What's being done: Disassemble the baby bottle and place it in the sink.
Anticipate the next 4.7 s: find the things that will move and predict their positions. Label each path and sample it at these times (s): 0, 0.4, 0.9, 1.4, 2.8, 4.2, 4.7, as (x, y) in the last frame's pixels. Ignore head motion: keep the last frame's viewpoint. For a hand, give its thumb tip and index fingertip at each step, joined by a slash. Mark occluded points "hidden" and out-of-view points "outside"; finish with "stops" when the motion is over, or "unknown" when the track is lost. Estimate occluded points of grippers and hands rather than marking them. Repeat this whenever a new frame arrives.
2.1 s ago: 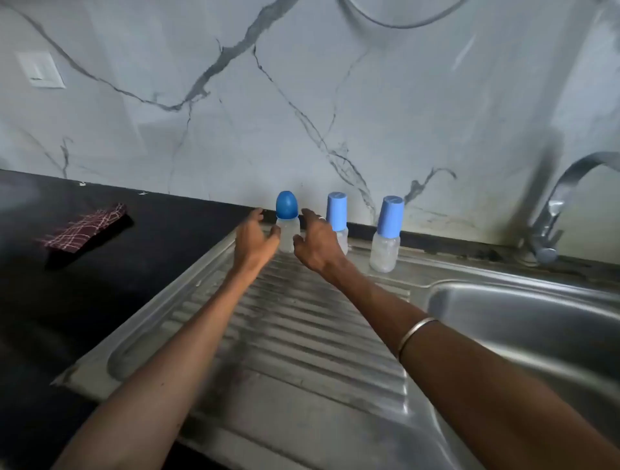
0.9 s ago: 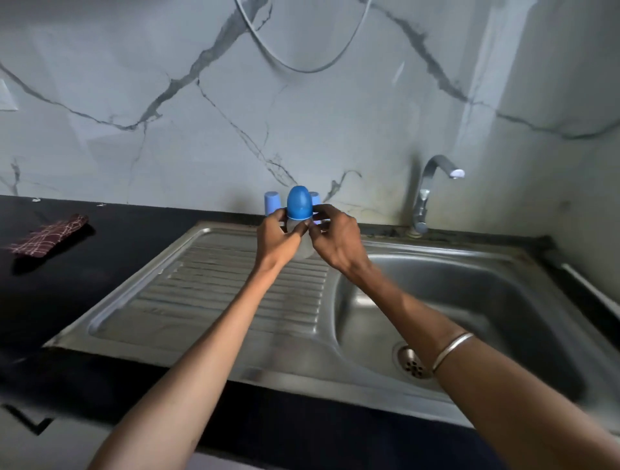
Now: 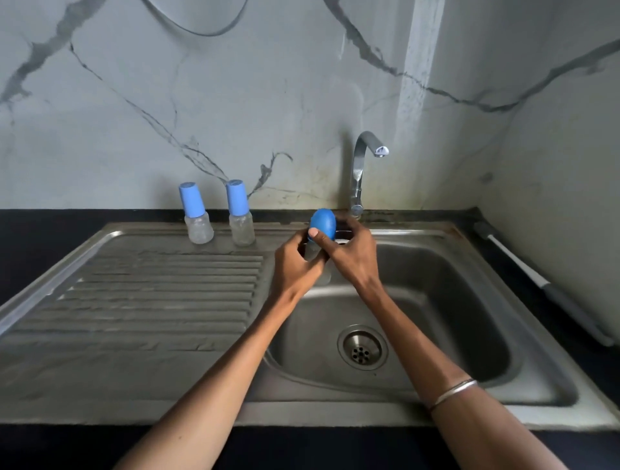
small clear baby bottle body: (318, 262) (316, 268) (317, 272) (327, 273) (325, 277) (323, 268) (323, 270)
dark blue dome cap: (323, 224) (321, 233) (324, 237) (336, 234) (345, 223) (401, 303) (404, 311)
left hand: (328, 242)/(324, 234) (330, 247)/(326, 238) (335, 248)/(330, 240) (347, 248)/(333, 239) (348, 248)/(334, 255) (346, 266)/(327, 252) (347, 267)/(328, 252)
right hand: (310, 229)/(326, 219) (310, 241)/(322, 229) (320, 245)/(325, 230) (329, 240)/(329, 229) (340, 226)/(332, 219) (399, 316)/(401, 295) (406, 323)/(407, 304)

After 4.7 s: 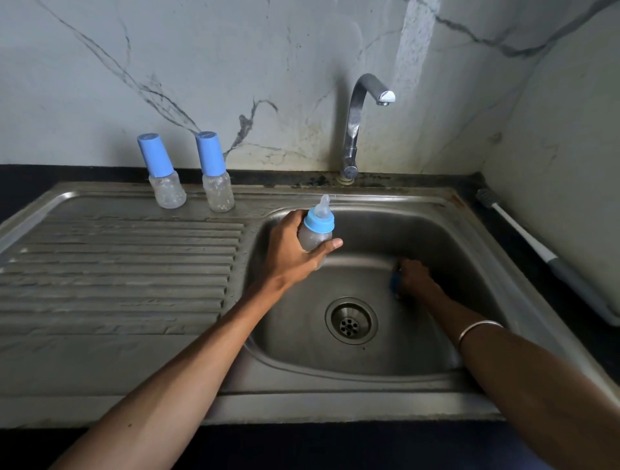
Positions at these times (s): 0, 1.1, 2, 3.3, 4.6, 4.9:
small clear baby bottle body: (312, 241) (327, 240) (336, 252) (334, 237) (310, 243) (302, 258)
bright blue screw ring: (319, 221) (337, 215) (346, 215) (353, 211) (367, 206) (371, 220)
clear bottle nipple: (323, 205) (340, 198) (352, 197) (360, 196) (377, 194) (377, 208)
left hand: (339, 238)/(318, 220) (358, 250)/(333, 223) (347, 264)/(348, 240) (349, 257)/(337, 225) (325, 257)/(306, 230) (309, 271)/(297, 244)
right hand: (397, 296)/(399, 275) (322, 216)/(329, 206) (342, 215)/(330, 213) (339, 211)/(345, 197) (364, 209)/(368, 194) (365, 222)/(371, 203)

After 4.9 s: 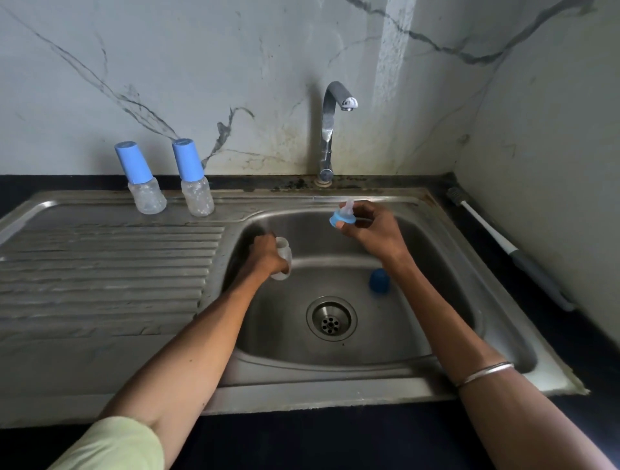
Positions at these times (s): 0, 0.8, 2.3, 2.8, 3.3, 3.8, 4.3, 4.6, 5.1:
small clear baby bottle body: (281, 259) (278, 270) (275, 276) stops
bright blue screw ring: (342, 220) (348, 224) (300, 236) (306, 243) (301, 236) (307, 242) (303, 237) stops
clear bottle nipple: (348, 208) (353, 213) (313, 234) (319, 242) (314, 231) stops
left hand: (288, 272)/(277, 246) (275, 287)/(273, 251) (300, 244)/(297, 225) (305, 248)/(304, 229) (298, 234)/(305, 228) (303, 238)/(316, 240) (298, 229)/(308, 231) stops
right hand: (337, 221)/(343, 203) (343, 226)/(349, 209) (311, 238)/(310, 232) (313, 245)/(315, 243) (312, 242)/(308, 221) (315, 242)/(317, 236) (315, 240)/(316, 226) (315, 239)/(316, 229) (301, 256)/(304, 219)

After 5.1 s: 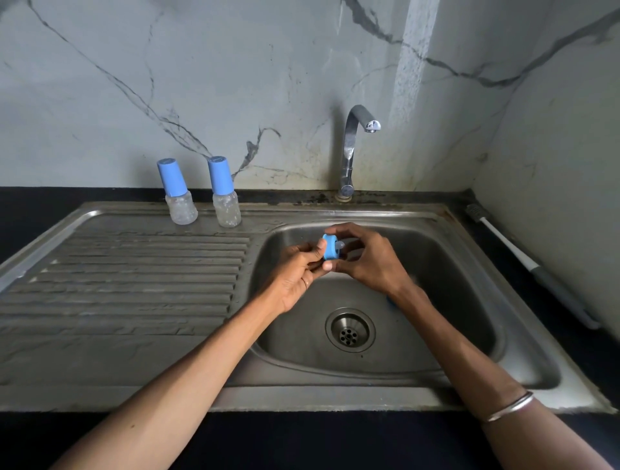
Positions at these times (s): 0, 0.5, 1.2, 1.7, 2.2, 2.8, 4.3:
bright blue screw ring: (330, 247) (340, 236) (365, 245) (361, 280) (359, 292) (361, 292) hidden
clear bottle nipple: (340, 246) (324, 242) (325, 252) (339, 280) hidden hidden hidden
left hand: (324, 244)/(333, 246) (324, 249)/(327, 244) (334, 259)/(328, 248) (338, 277)/(337, 269) (329, 288)/(334, 284) (330, 287)/(335, 279) (157, 219)/(163, 204)
right hand: (325, 266)/(328, 231) (336, 248)/(336, 221) (362, 256)/(364, 231) (362, 292)/(360, 274) (362, 297)/(361, 285) (361, 301)/(361, 279) (209, 218)/(202, 205)

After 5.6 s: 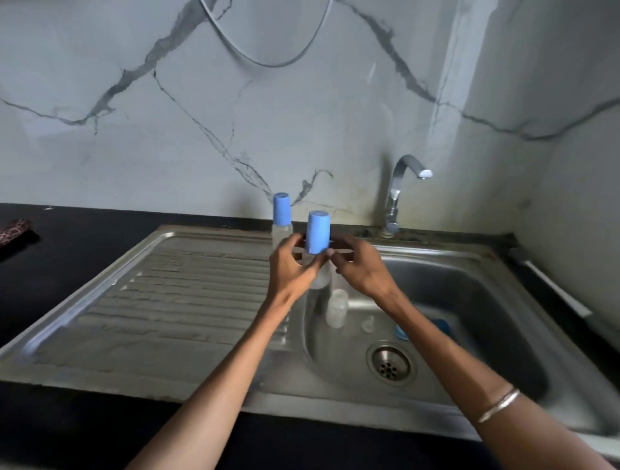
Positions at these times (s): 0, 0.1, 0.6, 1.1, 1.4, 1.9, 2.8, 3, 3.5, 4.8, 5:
clear contoured baby bottle body: (318, 270) (337, 272) (378, 285) (388, 296) (373, 289) (372, 283) (378, 296) (377, 296) (373, 285) (395, 283) (402, 289)
light blue flat-top cap: (318, 233) (347, 240) (400, 253) (415, 237) (423, 237) (427, 258) (456, 358) (456, 360) (465, 361) stops
light blue screw ring: hidden hidden hidden (393, 271) (378, 265) (377, 264) (381, 275) (381, 275) (382, 271) (409, 259) (412, 261)
long clear bottle nipple: hidden hidden hidden (399, 261) (384, 251) (381, 250) (383, 261) (383, 262) (388, 258) (414, 245) (414, 246)
left hand: (331, 250)/(316, 243) (357, 258)/(342, 250) (394, 272)/(389, 266) (407, 270)/(398, 276) (392, 264)/(383, 274) (390, 280)/(374, 268) (395, 295)/(378, 272) (394, 295)/(377, 274) (392, 292)/(378, 269) (413, 286)/(398, 268) (418, 293)/(410, 276)
right hand: (327, 251)/(324, 235) (346, 251)/(350, 238) (389, 252)/(388, 254) (411, 241)/(392, 248) (421, 236)/(402, 239) (417, 258)/(425, 246) (455, 371)/(461, 354) (458, 375)/(462, 354) (433, 312)/(445, 297) (402, 265)/(401, 256) (407, 267)/(400, 260)

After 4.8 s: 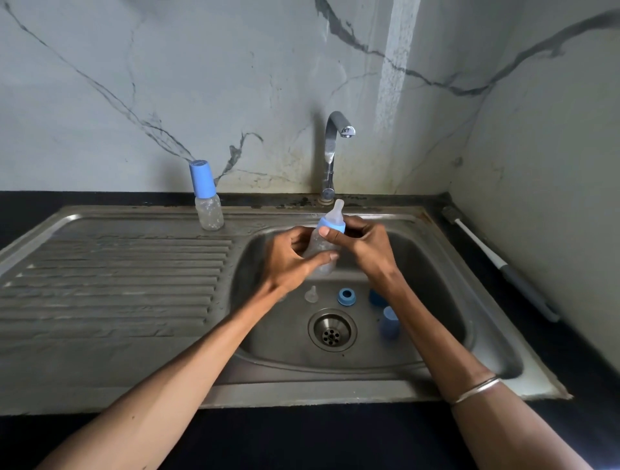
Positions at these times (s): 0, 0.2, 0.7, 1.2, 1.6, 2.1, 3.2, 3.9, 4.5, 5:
clear contoured baby bottle body: (322, 252) (327, 258) (317, 246) (325, 254) (317, 246) (314, 243) (308, 257) (273, 311) (275, 318) (275, 318)
light blue screw ring: (331, 226) (332, 228) (327, 227) (333, 227) (328, 225) (328, 224) (342, 213) (339, 225) (337, 229) (318, 241)
long clear bottle nipple: (336, 210) (334, 211) (329, 211) (335, 212) (332, 211) (336, 211) (353, 200) (346, 211) (343, 216) (333, 235)
left hand: (337, 254)/(323, 236) (338, 261)/(335, 243) (335, 254)/(318, 234) (336, 263)/(327, 242) (338, 262)/(322, 233) (338, 256)/(315, 234) (319, 270)/(305, 241) (274, 324)/(275, 299) (291, 318)/(281, 282) (324, 257)/(317, 231)
right hand: (322, 233)/(324, 223) (327, 235)/(322, 228) (315, 230)/(321, 220) (324, 232)/(322, 224) (320, 229)/(319, 220) (324, 228)/(318, 222) (349, 216)/(344, 209) (343, 223)/(342, 214) (339, 228)/(340, 215) (325, 243)/(324, 239)

